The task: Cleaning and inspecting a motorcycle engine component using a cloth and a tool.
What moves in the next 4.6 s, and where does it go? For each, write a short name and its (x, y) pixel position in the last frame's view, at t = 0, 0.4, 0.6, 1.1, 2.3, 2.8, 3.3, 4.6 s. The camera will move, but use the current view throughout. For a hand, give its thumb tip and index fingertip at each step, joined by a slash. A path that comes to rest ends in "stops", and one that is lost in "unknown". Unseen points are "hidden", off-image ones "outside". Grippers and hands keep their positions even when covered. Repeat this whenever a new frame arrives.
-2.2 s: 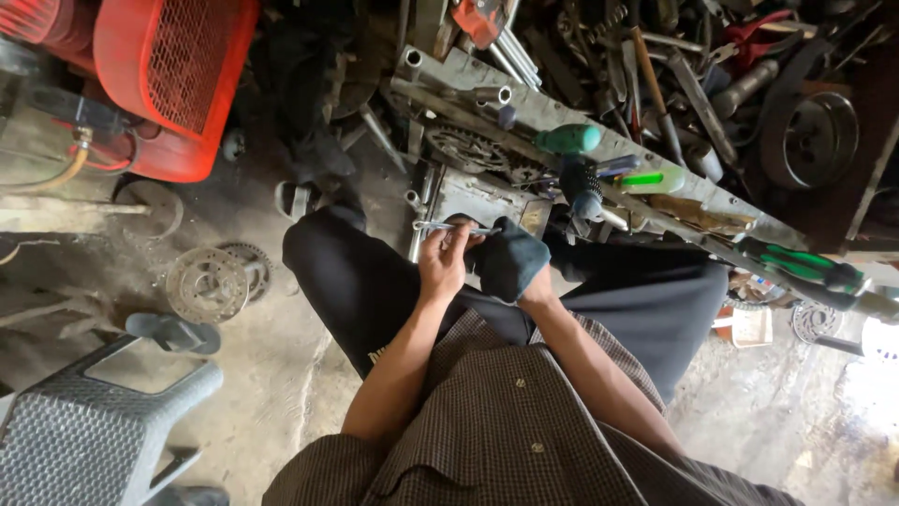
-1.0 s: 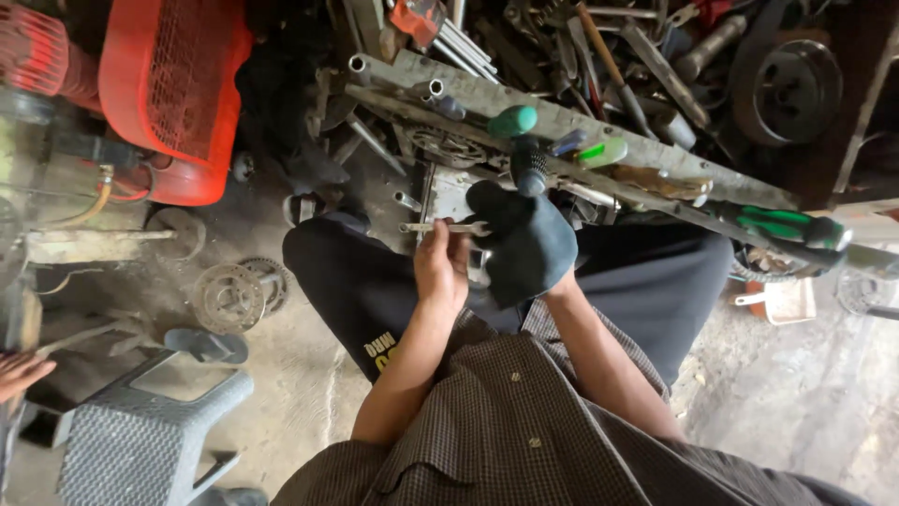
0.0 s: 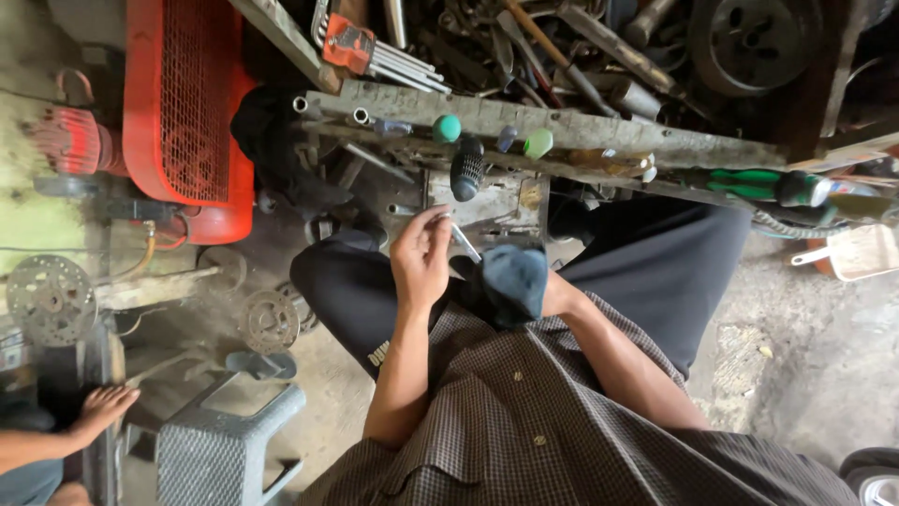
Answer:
dark teal cloth: (507, 282) (508, 261) (500, 280) (516, 268) (530, 253) (543, 245) (518, 285) (532, 249)
silver combination wrench: (462, 240) (457, 248) (458, 242) (505, 230) hidden (492, 267) hidden (512, 260)
left hand: (449, 224)/(449, 210) (484, 236)/(484, 222) (481, 235)/(473, 218) (483, 259)/(478, 266) (502, 282)/(489, 300) (479, 262)/(471, 269) (499, 251)/(488, 250) (490, 280)/(483, 310)
right hand: (500, 309)/(489, 278) (495, 280)/(489, 269) (488, 285)/(482, 269) (491, 273)/(497, 257) (576, 192)/(549, 231) (533, 267)/(531, 254) (508, 298)/(507, 292) (535, 227)/(530, 232)

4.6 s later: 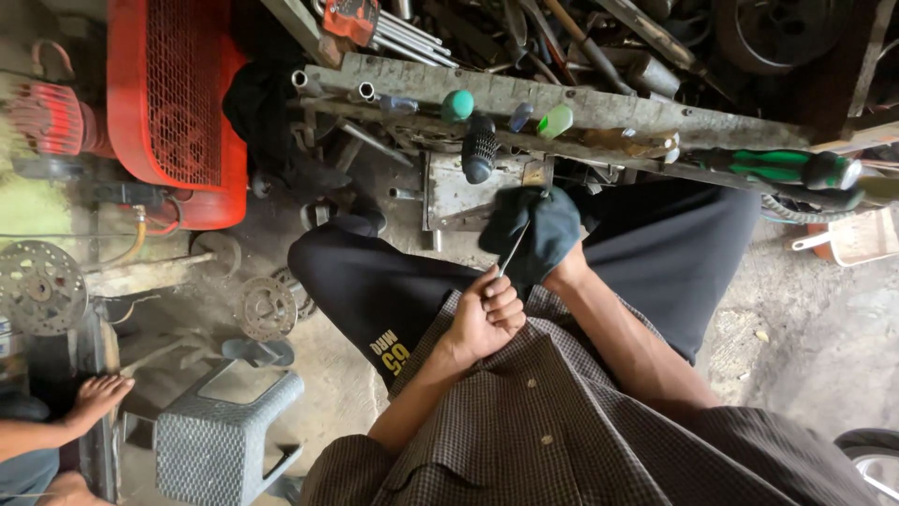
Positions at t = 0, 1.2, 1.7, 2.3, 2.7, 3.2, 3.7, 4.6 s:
dark teal cloth: (535, 233) (506, 267) (510, 263) (540, 209) (531, 220) (542, 223) (534, 220) (515, 264)
silver combination wrench: (515, 245) hidden (480, 244) (502, 234) (509, 237) (505, 234) (494, 237) (482, 240)
left hand: (492, 265)/(485, 295) (472, 234)/(468, 237) (483, 229)/(470, 227) (493, 261)/(488, 260) (490, 255)/(495, 270) (480, 254)/(475, 270) (470, 252)/(470, 268) (495, 239)/(485, 227)
right hand: (539, 211)/(534, 216) (503, 279)/(495, 262) (507, 277)/(501, 262) (523, 224)/(523, 218) (527, 221)/(535, 219) (514, 215)/(522, 215) (528, 228)/(535, 227) (510, 281)/(498, 257)

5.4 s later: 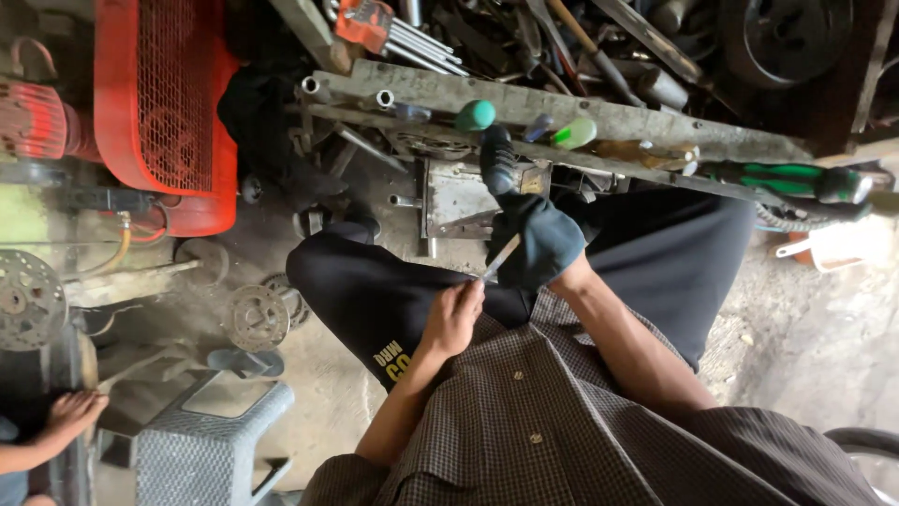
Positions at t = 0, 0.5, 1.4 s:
dark teal cloth: (538, 239) (546, 245) (600, 57)
silver combination wrench: (500, 259) (488, 268) (442, 232)
left hand: (477, 282)/(474, 304) (463, 283)/(455, 293) (414, 254)/(418, 277)
right hand: (509, 240)/(513, 229) (530, 254)/(525, 244) (575, 147)/(578, 108)

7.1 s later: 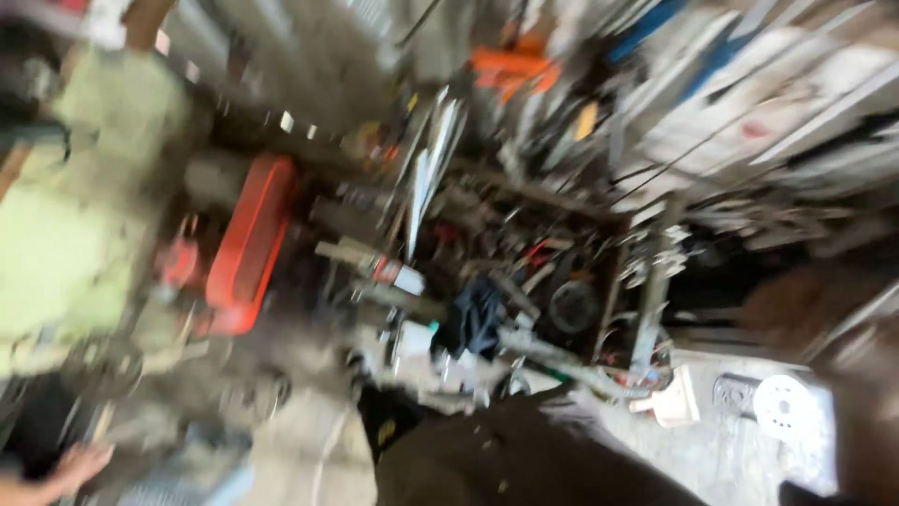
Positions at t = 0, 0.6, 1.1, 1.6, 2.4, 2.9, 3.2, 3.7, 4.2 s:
dark teal cloth: (472, 318) (472, 318) (472, 318) (472, 318) (472, 318) (472, 318) (472, 318) (523, 361) (604, 398)
left hand: (374, 484)/(379, 481) outside outside outside outside outside outside outside outside
right hand: (783, 340)/(771, 329) outside outside outside outside outside outside (511, 453)/(525, 438) outside

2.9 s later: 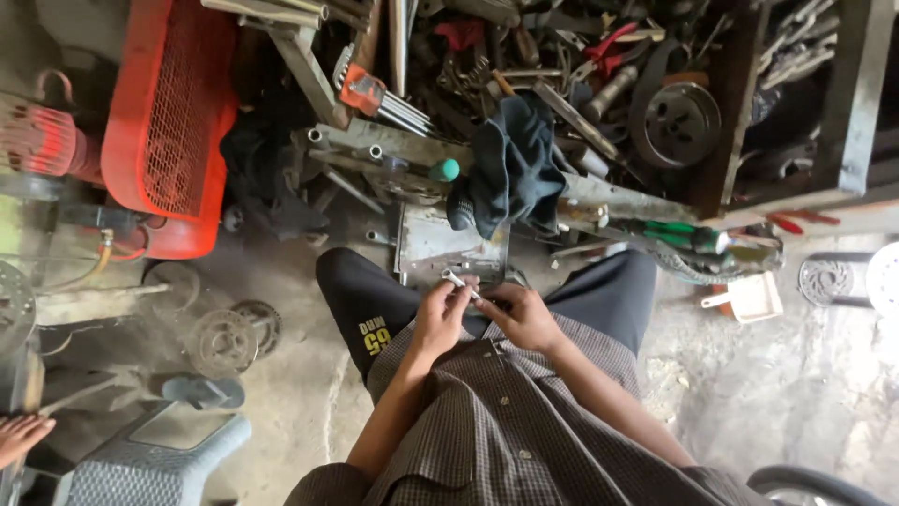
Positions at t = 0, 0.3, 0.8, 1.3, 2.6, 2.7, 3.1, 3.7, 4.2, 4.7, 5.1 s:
dark teal cloth: (510, 166) (510, 166) (533, 161) (602, 209) (785, 216) (760, 233) (504, 299) (471, 295) (471, 295) (467, 276) (470, 287)
silver combination wrench: (464, 287) (469, 296) (455, 303) (430, 300) (491, 330) (492, 326) (451, 302) (411, 301) (413, 306) (463, 261) (469, 268)
left hand: (468, 290)/(475, 282) (470, 296)/(477, 281) (459, 308)/(461, 290) (431, 304)/(429, 294) (516, 349)/(508, 308) (512, 352)/(506, 313) (447, 320)/(442, 283) (402, 297)/(399, 287) (409, 302)/(402, 293) (445, 313)/(444, 307) (451, 317)/(450, 320)
right hand: (480, 305)/(482, 298) (521, 275)/(527, 264) (507, 173)/(527, 162) (692, 320)/(640, 241) (884, 306)/(848, 245) (767, 303)/(760, 248) (484, 300)/(479, 313) (459, 323)/(447, 313) (449, 325)/(442, 321) (474, 295)/(466, 304) (469, 303)/(457, 299)

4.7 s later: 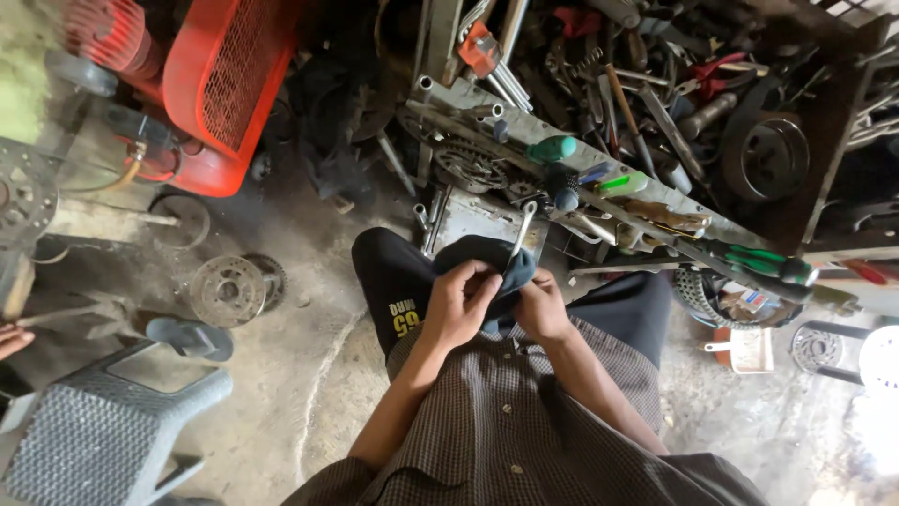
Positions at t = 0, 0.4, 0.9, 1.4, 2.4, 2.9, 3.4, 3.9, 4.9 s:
dark teal cloth: (492, 267) (496, 277) (522, 263) (525, 283) (503, 281) (487, 291) (506, 264) (506, 260) (482, 258)
silver combination wrench: (520, 236) (522, 245) (514, 280) (489, 281) (485, 260) (489, 263) (520, 250) (506, 268) (469, 270)
left hand: (499, 278)/(496, 274) (497, 287)/(492, 292) (492, 287)/(492, 296) (468, 283)/(469, 284) (475, 251)/(471, 240) (493, 251)/(496, 239) (499, 277)/(487, 283) (489, 298)/(482, 299) (440, 288)/(441, 308)
right hand: (515, 276)/(506, 282) (512, 280)/(501, 274) (544, 256)/(528, 248) (536, 271)/(530, 269) (510, 271)/(499, 273) (491, 294)/(481, 291) (514, 266)/(506, 262) (529, 242)/(518, 242) (506, 248)/(496, 240)

